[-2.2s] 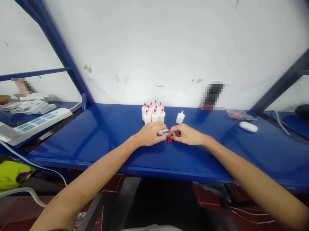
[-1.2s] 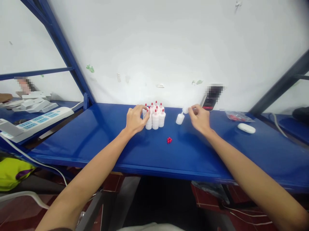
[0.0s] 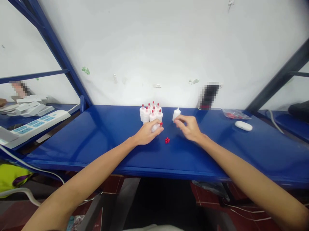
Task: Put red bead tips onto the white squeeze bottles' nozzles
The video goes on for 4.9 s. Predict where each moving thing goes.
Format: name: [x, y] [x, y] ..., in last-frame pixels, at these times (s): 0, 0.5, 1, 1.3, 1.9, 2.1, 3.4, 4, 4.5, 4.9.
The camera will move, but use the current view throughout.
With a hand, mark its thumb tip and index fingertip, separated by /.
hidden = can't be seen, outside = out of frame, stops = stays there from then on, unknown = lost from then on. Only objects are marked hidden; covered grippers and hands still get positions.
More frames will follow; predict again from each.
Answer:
white squeeze bottle: [155, 128] [159, 132] [157, 130] [157, 130] [158, 130] [160, 132] [181, 120] stops
left hand: [163, 129]/[161, 129] [164, 134]/[164, 135] [164, 131]/[160, 130] [166, 132]/[163, 131] [166, 133]/[164, 131] [167, 136]/[165, 130] [161, 130]/[158, 137] [160, 129]/[156, 137] [160, 129]/[157, 138] [163, 132]/[157, 141]
right hand: [174, 121]/[174, 125] [164, 130]/[170, 134] [172, 134]/[175, 136] [173, 137]/[174, 139] [174, 137]/[173, 140] [168, 132]/[169, 135] [161, 136]/[167, 141] [171, 133]/[173, 135] [173, 141]/[174, 140] [173, 139]/[175, 140]

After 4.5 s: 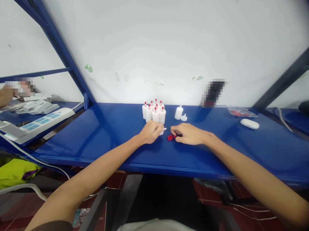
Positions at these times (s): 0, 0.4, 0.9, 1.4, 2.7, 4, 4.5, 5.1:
white squeeze bottle: [161, 132] [162, 134] [163, 133] [188, 107] hidden hidden hidden hidden
white squeeze bottle: hidden hidden hidden [156, 127] [161, 129] [158, 127] [162, 126] [186, 111]
left hand: [163, 127]/[160, 136] [166, 129]/[159, 138] [166, 128]/[160, 137] [158, 124]/[159, 129] [166, 128]/[162, 135] [162, 126]/[159, 132] [165, 126]/[168, 123] [164, 126]/[166, 126]
right hand: [176, 138]/[177, 138] [176, 136]/[178, 138] [167, 132]/[170, 137] [193, 106]/[193, 111] [167, 130]/[169, 134] [173, 132]/[176, 136] [168, 126]/[169, 130] [191, 109]/[190, 111]

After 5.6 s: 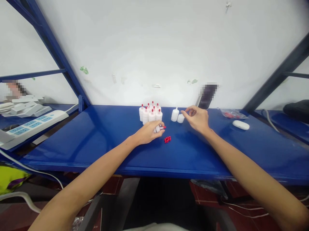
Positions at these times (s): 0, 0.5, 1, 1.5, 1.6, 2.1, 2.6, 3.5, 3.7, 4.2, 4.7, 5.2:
white squeeze bottle: [158, 129] [159, 127] [160, 128] [158, 130] [158, 130] [157, 131] [158, 131] [157, 131] [158, 131] [160, 128] [183, 110] [185, 112]
right hand: [183, 111]/[186, 112] [168, 130]/[167, 124] [168, 123]/[171, 129] [170, 130]/[178, 135] [169, 131]/[177, 137] [172, 133]/[174, 137] [172, 136]/[169, 136] [171, 134]/[173, 139] [169, 134]/[172, 139] [166, 127]/[167, 130] [187, 108]/[187, 111] [183, 111]/[182, 113]

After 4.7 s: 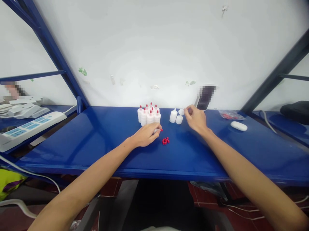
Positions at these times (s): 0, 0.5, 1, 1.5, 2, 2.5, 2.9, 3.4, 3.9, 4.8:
white squeeze bottle: [156, 131] [158, 130] [155, 127] [156, 136] [156, 136] [156, 137] [157, 137] [157, 137] [157, 134] [183, 111]
left hand: [160, 131]/[161, 132] [161, 132]/[163, 131] [158, 131]/[164, 128] [158, 138]/[157, 138] [162, 141]/[161, 138] [161, 140]/[161, 138] [161, 139]/[163, 138] [162, 140]/[164, 140] [161, 137]/[163, 133] [150, 117]/[150, 111]
right hand: [185, 110]/[186, 112] [181, 113]/[180, 115] [166, 124]/[172, 131] [174, 140]/[175, 139] [173, 141]/[173, 142] [171, 140]/[170, 141] [171, 140]/[170, 142] [172, 142]/[170, 141] [170, 140]/[171, 140] [187, 108]/[186, 108]

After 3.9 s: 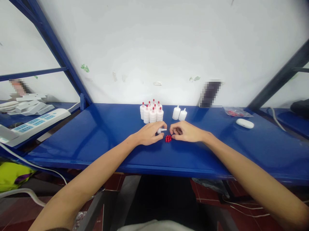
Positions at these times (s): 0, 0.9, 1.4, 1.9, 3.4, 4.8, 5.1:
white squeeze bottle: [160, 130] [187, 107] [183, 114] [181, 110] stops
white squeeze bottle: [153, 116] [153, 118] [153, 122] [158, 125] [161, 127] [162, 127] [172, 120]
left hand: [163, 134]/[166, 130] [153, 114]/[152, 107] [155, 118]/[152, 115] [163, 128]/[162, 124] [164, 130]/[165, 127] [166, 132]/[166, 125] [165, 127]/[164, 123]
right hand: [172, 137]/[173, 137] [191, 105]/[190, 105] [186, 108]/[185, 107] [191, 107]/[187, 108] [165, 125]/[169, 128] [169, 128]/[168, 129] [174, 119]/[178, 124]

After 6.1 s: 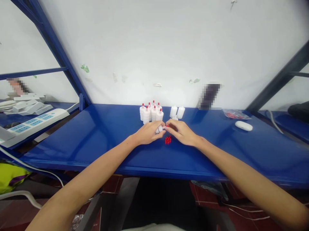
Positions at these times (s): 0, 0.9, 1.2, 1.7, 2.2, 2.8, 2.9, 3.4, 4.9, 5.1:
white squeeze bottle: [159, 130] [154, 112] [156, 119] [156, 128] [161, 128] [162, 129] [164, 128] [180, 114] hidden hidden
red bead tip: hidden hidden hidden hidden hidden hidden hidden [162, 123] [171, 134] [171, 136]
left hand: [165, 132]/[165, 129] [157, 113]/[156, 118] [161, 119]/[159, 124] [163, 130]/[162, 132] [165, 129]/[163, 133] [168, 132]/[167, 131] [168, 131]/[168, 126] [160, 123]/[160, 131] [166, 131]/[167, 129] [166, 130]/[166, 131]
right hand: [167, 128]/[168, 130] [172, 114]/[177, 121] [177, 121]/[182, 127] [174, 128]/[179, 133] [173, 133]/[174, 133] [169, 129]/[171, 132] [168, 125]/[171, 129] [178, 115]/[178, 116] [175, 134]/[176, 135] [175, 138]/[174, 137]

